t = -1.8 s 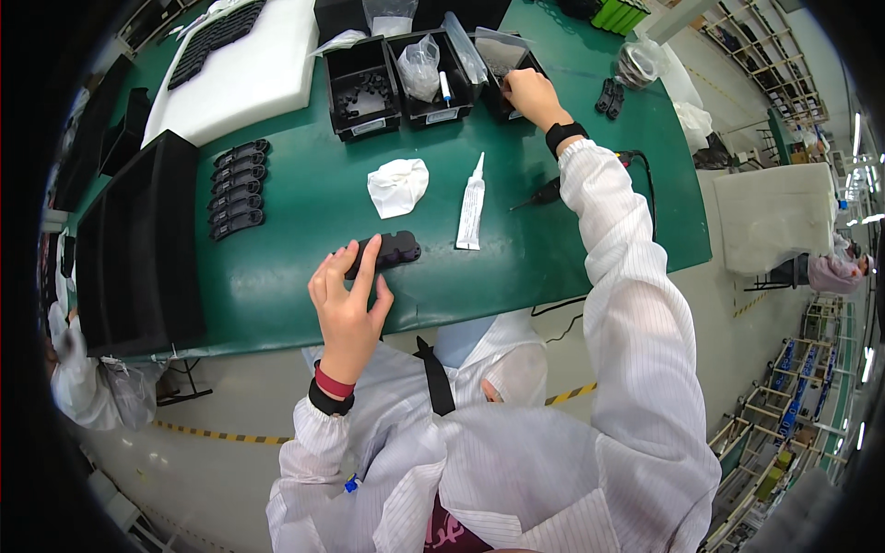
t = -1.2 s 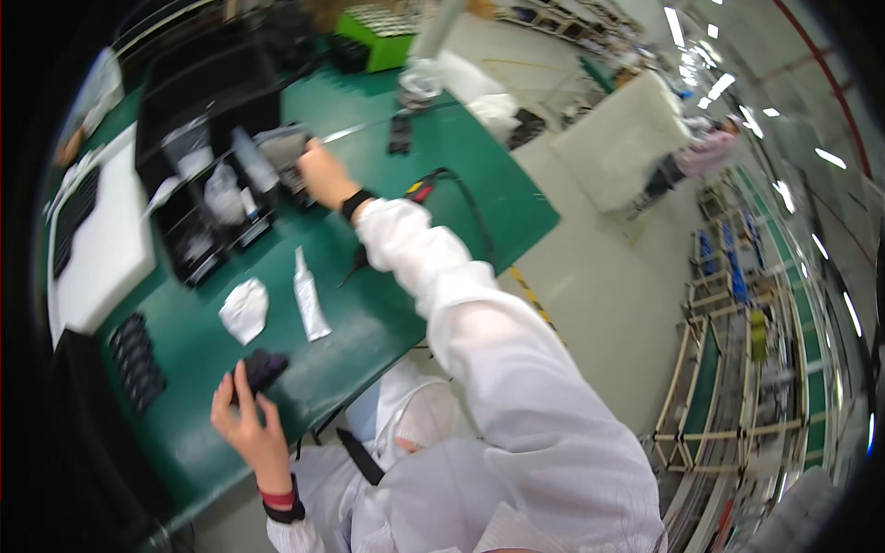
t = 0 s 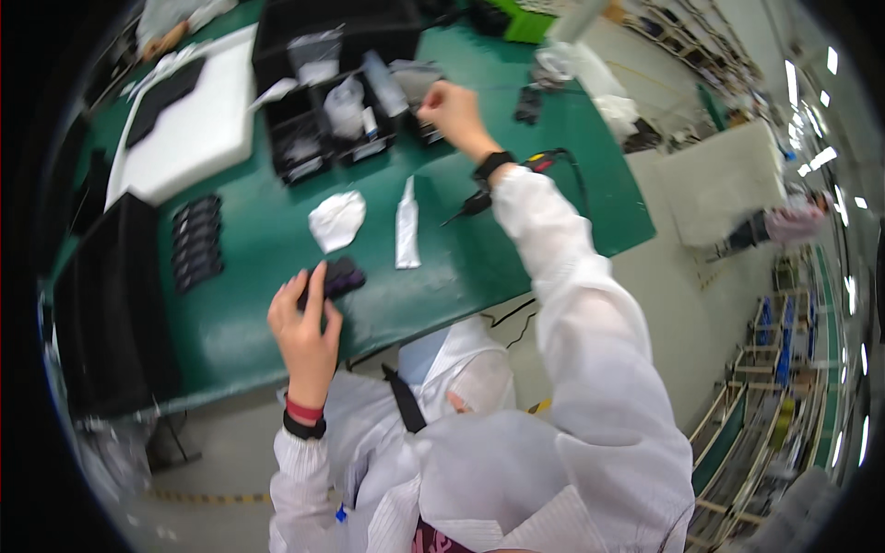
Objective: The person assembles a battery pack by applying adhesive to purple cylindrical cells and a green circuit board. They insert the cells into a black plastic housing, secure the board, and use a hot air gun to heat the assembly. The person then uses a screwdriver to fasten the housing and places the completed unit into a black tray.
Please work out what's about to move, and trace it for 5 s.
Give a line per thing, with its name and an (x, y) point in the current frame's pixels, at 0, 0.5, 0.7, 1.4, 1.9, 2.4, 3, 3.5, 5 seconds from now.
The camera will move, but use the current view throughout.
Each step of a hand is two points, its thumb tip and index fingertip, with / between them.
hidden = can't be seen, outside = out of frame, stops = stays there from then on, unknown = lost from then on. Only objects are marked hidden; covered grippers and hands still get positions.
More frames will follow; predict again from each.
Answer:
black and red electric screwdriver: (503, 184) (503, 184) (503, 184) (503, 184) (503, 184) (521, 176) (498, 196) (441, 210) (417, 212)
right hand: (425, 111)/(430, 104) (375, 269)/(369, 266) (372, 267)/(368, 262) (372, 272)/(371, 264) (509, 172)/(502, 201) (544, 152)/(537, 161) (484, 153)/(479, 158) (392, 192)/(402, 188) (352, 206)/(371, 204)

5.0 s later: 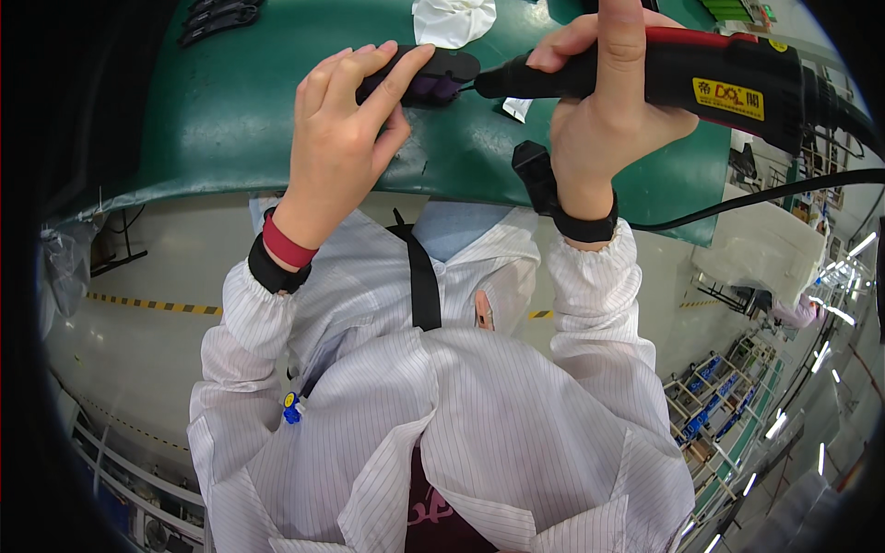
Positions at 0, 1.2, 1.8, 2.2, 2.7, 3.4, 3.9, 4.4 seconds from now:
black and red electric screwdriver: (661, 75) (652, 69) (650, 55) (649, 59) (677, 69) (648, 63) (646, 61) (641, 76)
right hand: outside/(620, 15) outside/(602, 17) outside/(586, 1) (543, 8)/(564, 1) (588, 2)/(632, 9) outside/(610, 0) outside/(607, 0) (532, 24)/(576, 27)

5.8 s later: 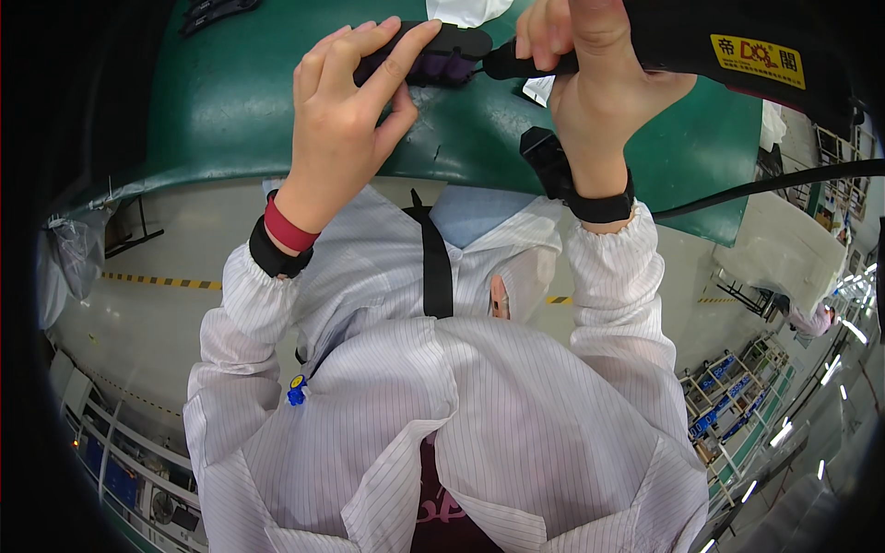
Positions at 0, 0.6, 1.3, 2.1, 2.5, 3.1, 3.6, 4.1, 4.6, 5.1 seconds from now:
black battery pack with purple cells: (426, 54) (425, 55) (427, 62) (431, 56) (427, 55) (424, 60) (412, 70) (417, 95) stops
black and red electric screwdriver: (666, 37) (703, 45) (676, 115) (686, 121) stops
left hand: (390, 84)/(438, 32) (386, 83)/(432, 30) (383, 85)/(425, 30) (395, 86)/(438, 31) (389, 89)/(433, 32) (385, 101)/(423, 39) (394, 117)/(427, 56) (420, 130)/(445, 94) (454, 134)/(467, 88) (462, 120)/(476, 80)
right hand: outside outside/(637, 7) (696, 127)/(660, 114) (619, 477)/(586, 480) (644, 443)/(624, 453) outside outside outside outside (431, 61)/(430, 55)

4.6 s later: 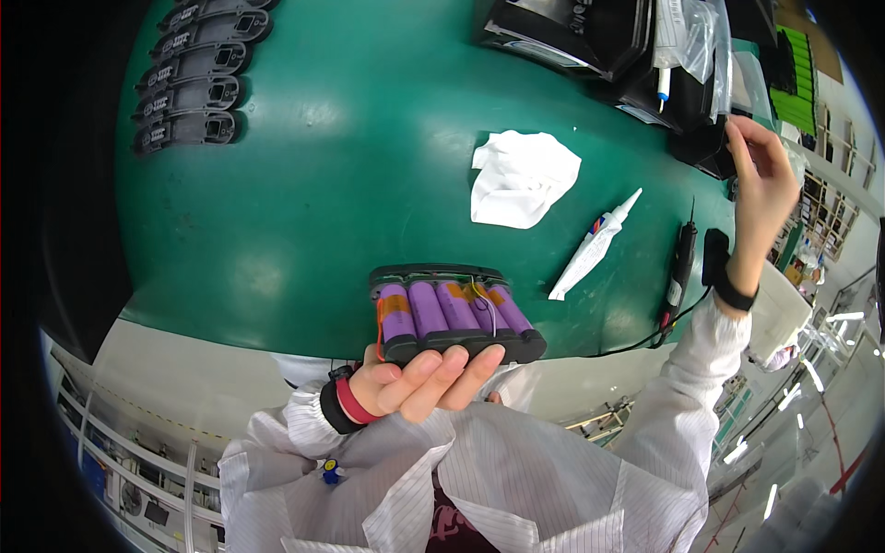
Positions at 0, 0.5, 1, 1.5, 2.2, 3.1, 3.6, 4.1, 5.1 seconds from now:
black battery pack with purple cells: (451, 314) (452, 312) (458, 317) (457, 318) (457, 318) (455, 300) (456, 321) (484, 346) (479, 337)
left hand: (481, 368)/(504, 352) (491, 361)/(514, 345) (497, 365)/(526, 351) (492, 370)/(524, 351) (497, 367)/(522, 350) (441, 333)/(476, 329) (428, 329)/(469, 318) (436, 366)/(487, 341) (442, 350)/(480, 324)
right hand: (731, 133)/(734, 128) (467, 280)/(466, 269) (457, 281)/(463, 273) (457, 279)/(459, 272) (460, 278)/(458, 271) (768, 169)/(765, 162) (689, 107)/(684, 99) (650, 304)/(648, 283) (456, 292)/(454, 281)

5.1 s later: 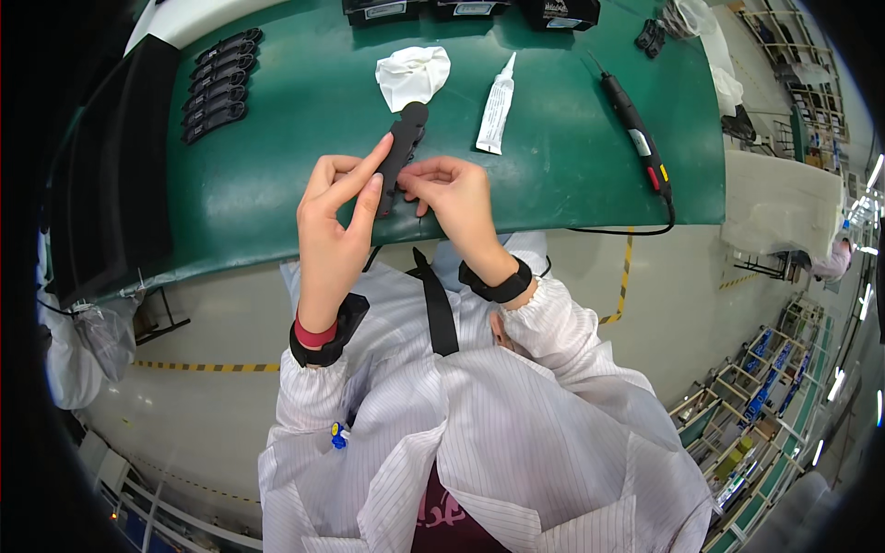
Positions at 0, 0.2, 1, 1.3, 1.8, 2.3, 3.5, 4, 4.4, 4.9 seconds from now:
left hand: (376, 180)/(390, 141) (376, 179)/(387, 142) (369, 180)/(379, 141) (370, 180)/(378, 141) (368, 182)/(374, 145) (371, 180)/(379, 141) (375, 182)/(384, 145) (378, 182)/(384, 146) (375, 185)/(382, 147) (366, 181)/(372, 145)
right hand: (403, 174)/(404, 173) (403, 176)/(402, 175) (401, 182)/(403, 181) (398, 179)/(404, 179) (499, 146)/(492, 147) (420, 166)/(426, 162) (399, 184)/(410, 179) (401, 185)/(406, 180) (402, 176)/(408, 173) (616, 121)/(589, 127)

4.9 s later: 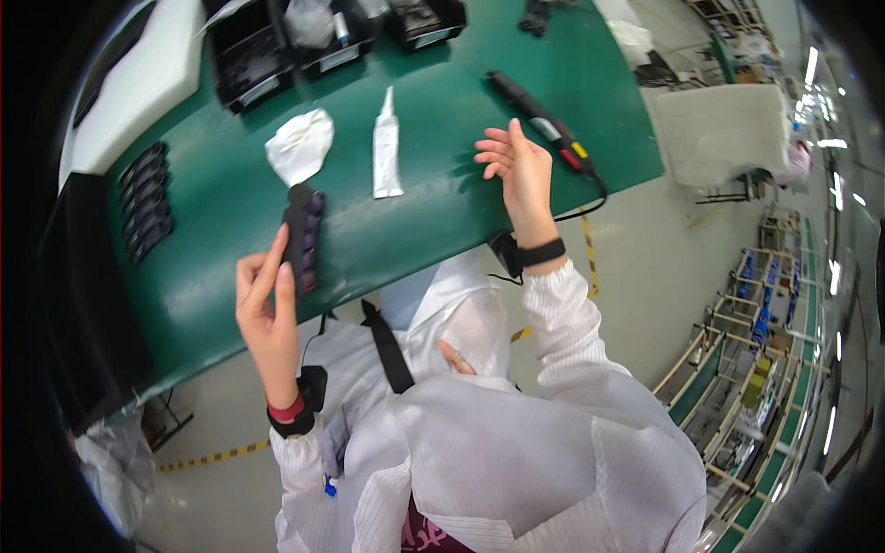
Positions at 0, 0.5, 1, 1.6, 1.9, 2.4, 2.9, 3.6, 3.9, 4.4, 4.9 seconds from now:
black and red electric screwdriver: (541, 122) (541, 122) (599, 154) (528, 180) (452, 214) (428, 194) (425, 195) (399, 193) (378, 192) (362, 202) (363, 187)
right hand: (515, 119)/(491, 133) (557, 116)/(522, 123) (599, 137)/(593, 117) (536, 131)/(534, 80) (400, 196)/(391, 169) (332, 199)/(335, 172) (328, 201)/(331, 175) (302, 214)/(319, 189) (288, 217)/(301, 210) (282, 231)/(301, 212) (288, 220)/(305, 192)

